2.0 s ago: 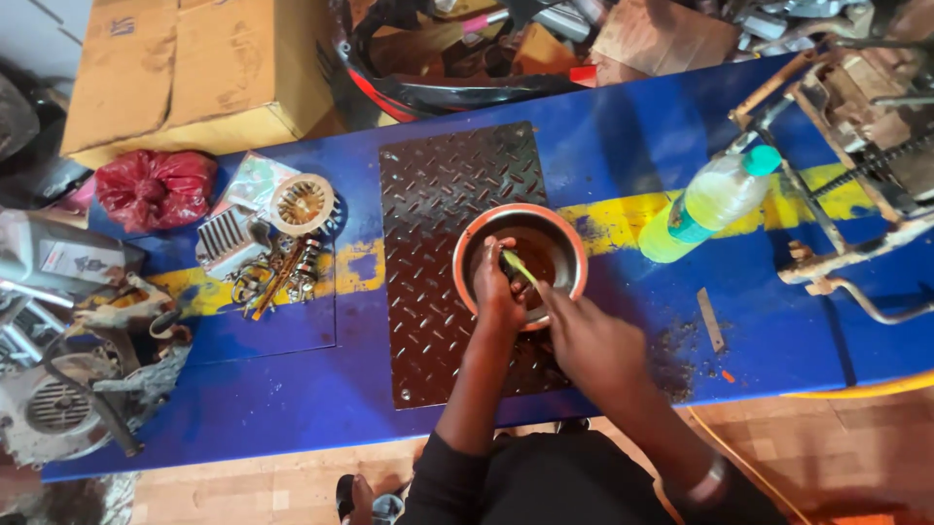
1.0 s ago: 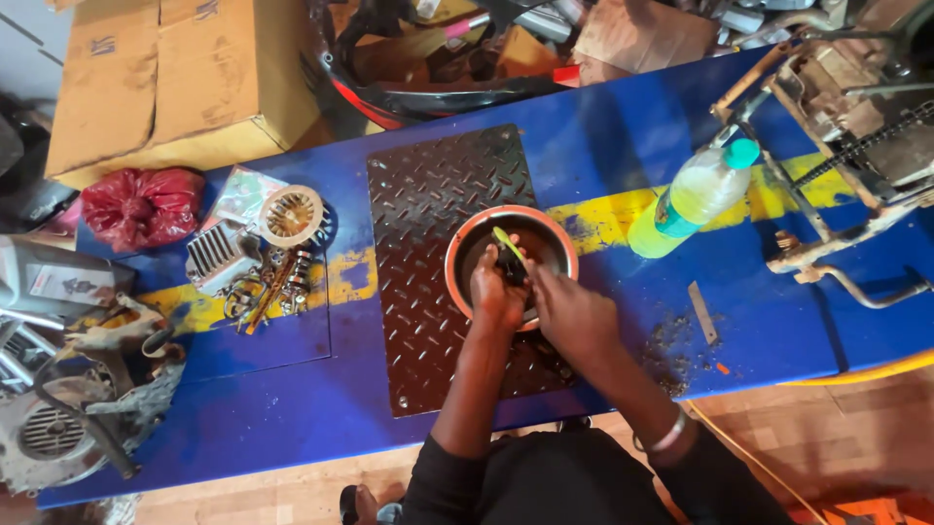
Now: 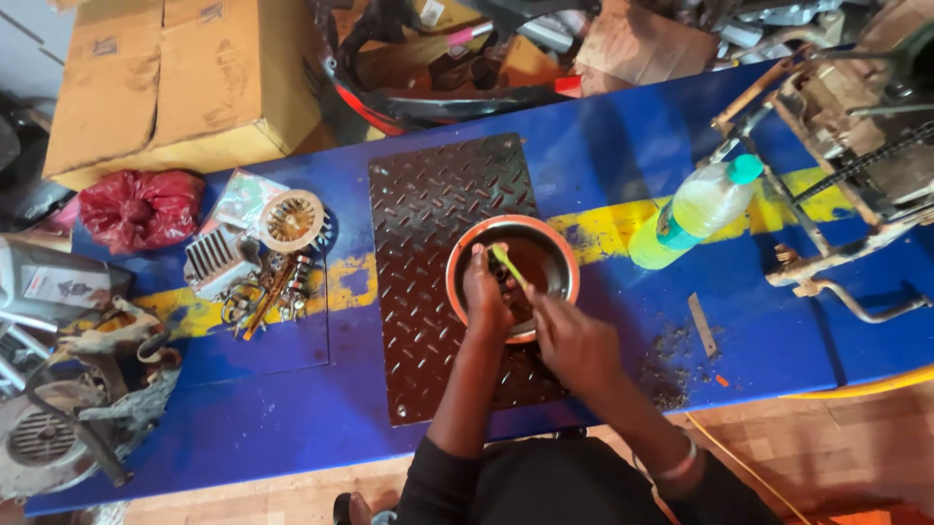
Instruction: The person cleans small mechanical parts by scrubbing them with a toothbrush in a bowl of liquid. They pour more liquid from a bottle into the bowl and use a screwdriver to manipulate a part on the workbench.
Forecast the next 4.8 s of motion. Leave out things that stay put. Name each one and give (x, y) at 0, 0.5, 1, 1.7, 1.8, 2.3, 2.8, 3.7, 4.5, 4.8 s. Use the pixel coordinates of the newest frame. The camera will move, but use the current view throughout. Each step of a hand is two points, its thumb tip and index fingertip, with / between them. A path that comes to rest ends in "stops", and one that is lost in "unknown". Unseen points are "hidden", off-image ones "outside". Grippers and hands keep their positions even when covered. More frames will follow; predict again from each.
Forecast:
yellow-green toothbrush: (518, 277) (534, 283) (514, 291) (521, 282) (515, 271) (551, 255) (526, 306) stops
plastic Bisleri bottle of yellow liquid: (693, 214) (693, 214) (693, 214) (693, 214) (693, 214) (693, 214) (693, 214) (708, 206) (634, 202) (645, 241)
left hand: (475, 245)/(502, 245) (478, 241)/(491, 239) (477, 245)/(499, 248) (478, 251)/(484, 241) (478, 246)/(485, 241) (514, 256)/(499, 256) (499, 278)/(488, 260) (505, 276)/(496, 271) (501, 227)/(511, 238) (481, 225)/(503, 230)
right hand: (539, 311)/(532, 285) (555, 292)/(548, 287) (536, 316)/(529, 290) (547, 302)/(539, 277) (542, 301)/(533, 277) (564, 256)/(561, 242) (650, 207)/(651, 195) (687, 219)/(692, 191) (596, 228)/(610, 189) (598, 266)/(614, 220)

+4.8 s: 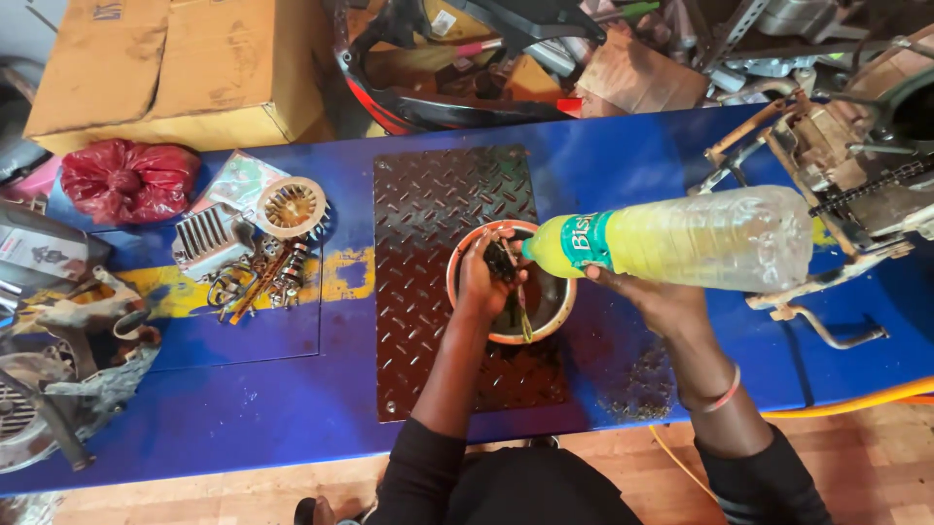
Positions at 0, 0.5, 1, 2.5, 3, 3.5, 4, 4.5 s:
small dark metal engine part: (499, 261) (517, 256) (498, 268) (524, 286) (513, 268) (514, 266) (520, 273) (509, 271)
plastic Bisleri bottle of yellow liquid: (674, 242) (688, 287) (704, 295) (708, 300) (690, 291) (677, 294) (708, 293) (729, 292)
left hand: (483, 229)/(504, 236) (529, 244)/(527, 238) (480, 236)/(510, 240) (532, 254)/(526, 252) (499, 238)/(522, 255) (528, 248)/(532, 244) (508, 245)/(520, 246) (495, 239)/(516, 250)
right hand: (603, 275)/(620, 233) (633, 286)/(630, 251) (618, 312)/(646, 263) (616, 321)/(652, 258) (626, 304)/(637, 248) (599, 318)/(624, 259) (705, 267)/(658, 251) (724, 272)/(673, 254)

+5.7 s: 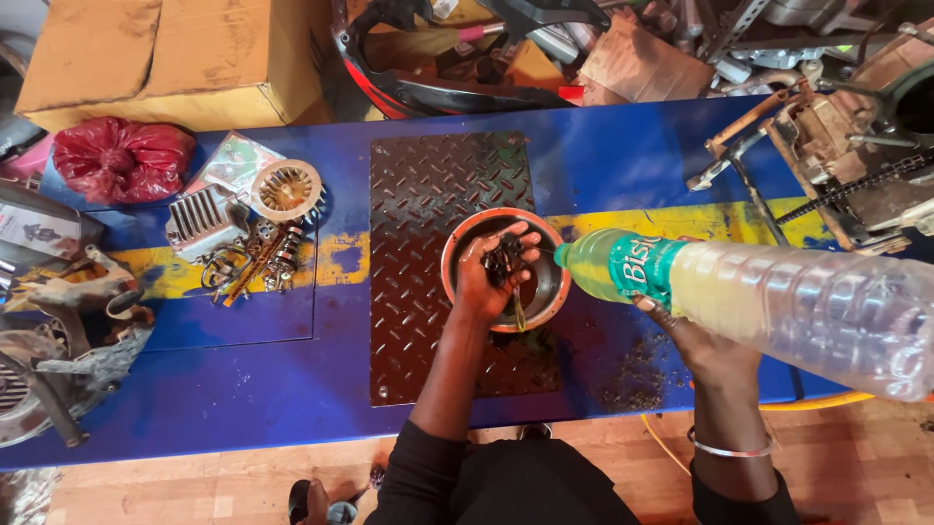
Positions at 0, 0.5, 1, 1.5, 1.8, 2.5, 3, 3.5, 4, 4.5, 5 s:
small dark metal engine part: (504, 260) (500, 262) (502, 252) (515, 259) (526, 262) (517, 248) (527, 264) (523, 268) (510, 259) (521, 265) (502, 254)
plastic Bisleri bottle of yellow liquid: (752, 299) (753, 309) (752, 309) (747, 320) (742, 323) (744, 319) (738, 319) (747, 321) (752, 321) (735, 322) (734, 297)
left hand: (492, 237)/(522, 226) (491, 242)/(519, 230) (489, 233)/(516, 223) (510, 237)/(515, 223) (517, 234)/(529, 241) (523, 244)/(520, 220) (526, 240)/(532, 241) (530, 245)/(533, 237) (488, 232)/(521, 230) (528, 243)/(531, 231) (493, 232)/(513, 238)
right hand: (715, 283)/(700, 249) (686, 301)/(692, 256) (681, 320)/(698, 258) (751, 276)/(692, 258) (725, 284)/(677, 261) (744, 276)/(689, 260) (762, 271)/(677, 260) (743, 276)/(681, 260) (683, 313)/(685, 263) (744, 279)/(667, 257) (681, 291)/(671, 253)

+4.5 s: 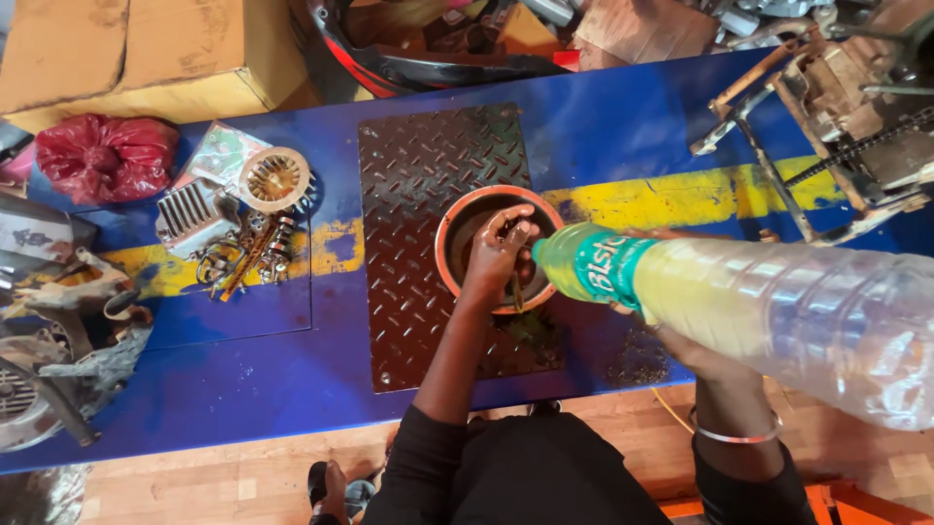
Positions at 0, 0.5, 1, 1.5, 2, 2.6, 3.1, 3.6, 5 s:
small dark metal engine part: (520, 245) (501, 234) (496, 238) (502, 217) (521, 154) (544, 224) (506, 224) (437, 252) (452, 405)
plastic Bisleri bottle of yellow liquid: (741, 298) (743, 270) (739, 261) (632, 200) (710, 178) (622, 233) stops
left hand: (526, 221)/(529, 209) (491, 211)/(511, 217) (485, 210)/(507, 218) (499, 184)/(506, 179) (552, 136)/(549, 134) (564, 230)/(564, 231) (526, 231)/(519, 228) (401, 213)/(446, 216) (438, 373)/(451, 383)
right hand: (750, 253)/(669, 232) (684, 267)/(674, 227) (710, 245)/(687, 214) (667, 204)/(623, 190) (701, 214)/(663, 210) (843, 337)/(836, 331) outside (849, 343)/(851, 310) (499, 468)/(505, 443)

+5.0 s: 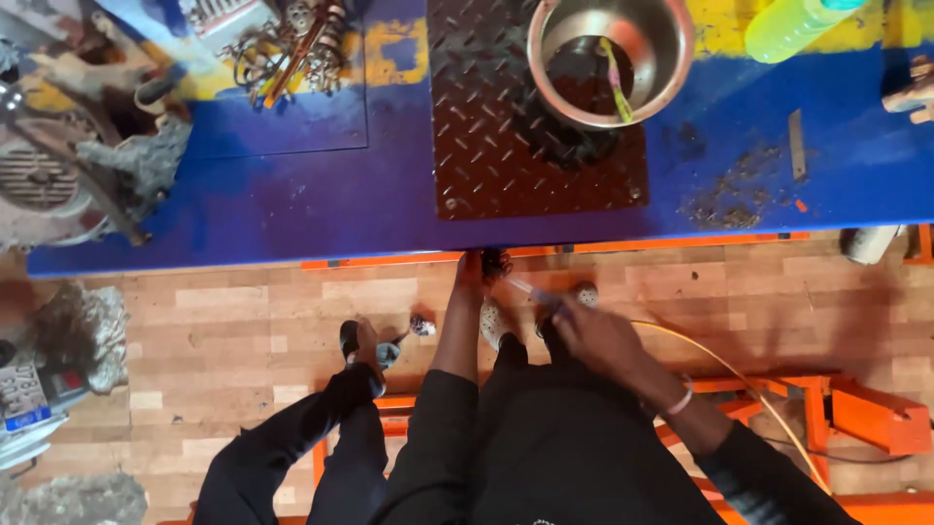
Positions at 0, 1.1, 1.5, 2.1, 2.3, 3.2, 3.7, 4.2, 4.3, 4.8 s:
small dark metal engine part: (495, 264) (522, 253) (521, 252) (519, 248) (517, 248) (522, 249) (520, 255) (533, 252) stops
blue air blow gun with thin metal nozzle and yellow hose: (547, 299) (584, 286) (586, 281) (583, 281) (581, 280) (582, 282) (596, 275) (585, 279) (594, 274) (596, 275)
left hand: (481, 231)/(494, 242) (516, 229)/(533, 233) (518, 229)/(530, 233) (510, 219)/(528, 221) (508, 218)/(527, 221) (508, 216)/(530, 220) (522, 227)/(527, 241) (530, 223)/(542, 233) (531, 224)/(542, 237) (531, 230)/(539, 244)
right hand: (562, 308)/(566, 287) (590, 308)/(592, 286) (594, 296)/(598, 275) (591, 303)/(596, 277) (590, 304)/(595, 278) (593, 304)/(599, 276) (602, 297)/(605, 272) (596, 304)/(599, 279) (600, 297)/(606, 273) (606, 300)/(609, 269)

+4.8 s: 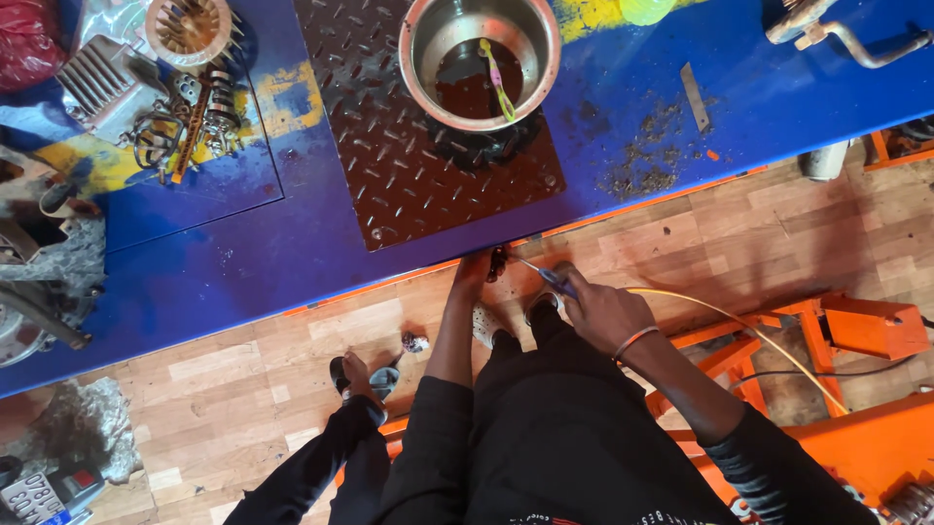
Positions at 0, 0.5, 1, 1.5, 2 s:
left hand: (494, 237)/(505, 250) (492, 235)/(503, 257) (509, 250)/(506, 257) (482, 236)/(494, 239) (493, 242)/(492, 248)

